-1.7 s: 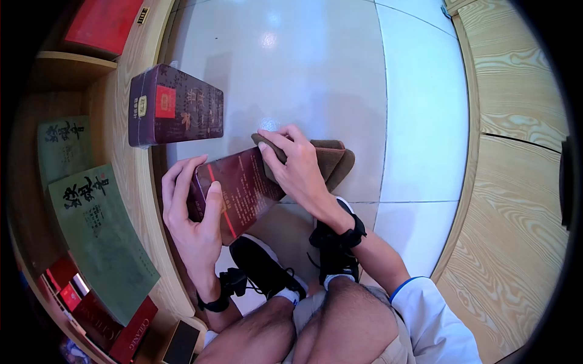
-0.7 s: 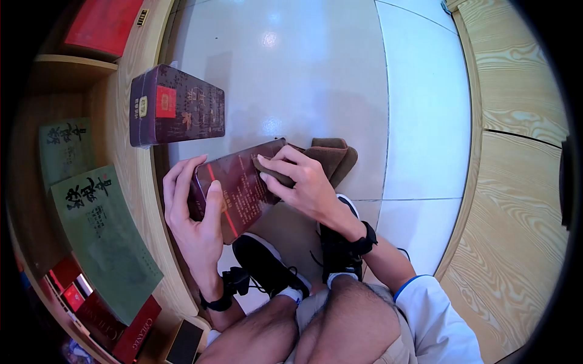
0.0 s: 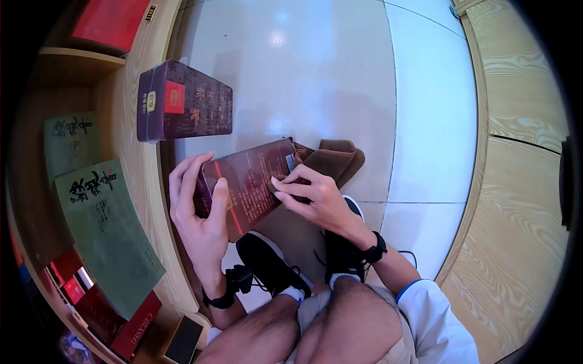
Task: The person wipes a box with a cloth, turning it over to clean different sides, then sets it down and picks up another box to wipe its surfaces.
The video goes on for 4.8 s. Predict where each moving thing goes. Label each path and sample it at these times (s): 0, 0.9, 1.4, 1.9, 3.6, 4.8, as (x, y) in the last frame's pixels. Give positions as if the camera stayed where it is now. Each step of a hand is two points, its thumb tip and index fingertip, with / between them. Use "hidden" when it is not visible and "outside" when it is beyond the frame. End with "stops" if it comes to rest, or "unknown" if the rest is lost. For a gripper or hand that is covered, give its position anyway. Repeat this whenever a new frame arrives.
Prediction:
brown cloth: (326, 167) (325, 173) (317, 167) (314, 161) (331, 162) (328, 166)
right hand: (281, 194)/(274, 179) (296, 222)/(285, 212) (311, 160)/(309, 141) (302, 139)/(301, 120) (287, 174)/(272, 153) (295, 197)/(282, 177)

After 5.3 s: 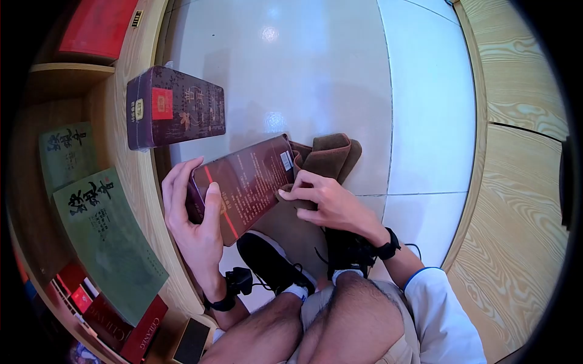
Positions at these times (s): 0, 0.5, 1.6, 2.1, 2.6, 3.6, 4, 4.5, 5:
right hand: (300, 209)/(279, 191) (309, 209)/(291, 195) (276, 153)/(263, 133) (279, 166)/(264, 146) (281, 180)/(270, 161) (290, 196)/(276, 180) (292, 199)/(278, 181) (295, 208)/(282, 192) (304, 223)/(287, 209)

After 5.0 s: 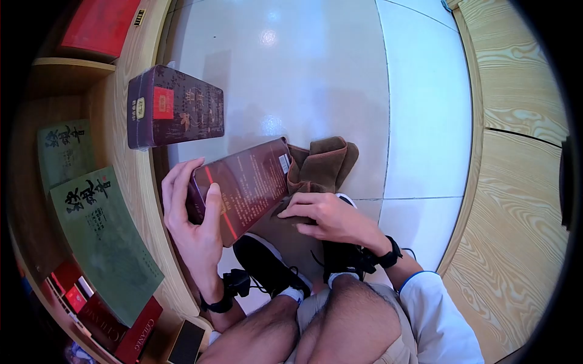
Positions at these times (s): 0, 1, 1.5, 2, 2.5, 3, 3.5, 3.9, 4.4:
brown cloth: (318, 174) (311, 173) (312, 174) (324, 177) (305, 180) (306, 183) (308, 187) stops
right hand: (301, 225)/(284, 211) (308, 196)/(309, 133) (299, 194)/(305, 165) (314, 161)/(319, 144) (295, 150)/(279, 124) (291, 161)/(270, 135) (290, 171)/(273, 145) (287, 178)/(273, 149) (279, 168)/(272, 135)

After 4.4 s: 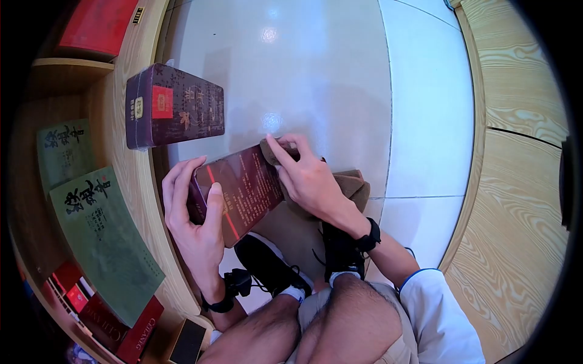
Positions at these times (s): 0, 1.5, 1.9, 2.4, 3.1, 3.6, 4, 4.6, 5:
brown cloth: (312, 187) (316, 194) (316, 193) (310, 189) (314, 192) (323, 188) (316, 184) (324, 192) (321, 187)
right hand: (280, 167)/(273, 134) (295, 178)/(286, 165) (297, 160)/(290, 153) (284, 154)/(275, 146) (289, 165)/(284, 158) (311, 157)/(303, 153) (296, 171)/(309, 145) (308, 191)/(309, 173) (311, 181)/(312, 167)

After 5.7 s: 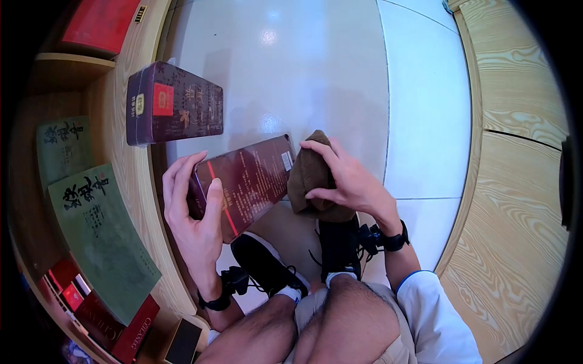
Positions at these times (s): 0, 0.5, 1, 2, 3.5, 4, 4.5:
brown cloth: (315, 179) (313, 175) (313, 176) (325, 157) (322, 173) (319, 166) (291, 179)
right hand: (317, 177)/(303, 141) (319, 162)/(321, 138) (306, 167)/(320, 156) (333, 138)/(352, 120) (305, 209)/(309, 149) (327, 163)/(318, 125) (272, 164)/(274, 131)

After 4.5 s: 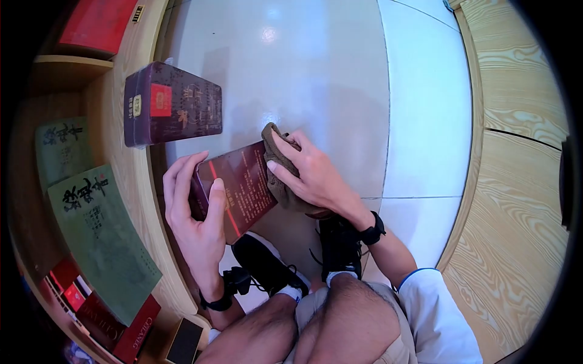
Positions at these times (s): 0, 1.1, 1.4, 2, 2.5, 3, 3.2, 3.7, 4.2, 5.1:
brown cloth: (291, 178) (300, 196) (302, 202) (306, 216) (313, 222) (305, 174) (295, 176) (300, 182) (302, 189) (306, 200)
right hand: (272, 163)/(274, 130) (283, 193)/(277, 161) (286, 199)/(279, 168) (295, 218)/(285, 188) (305, 226)/(290, 196) (299, 154)/(289, 128) (286, 160)/(278, 132) (289, 172)/(284, 148) (292, 180)/(286, 155) (297, 196)/(292, 170)

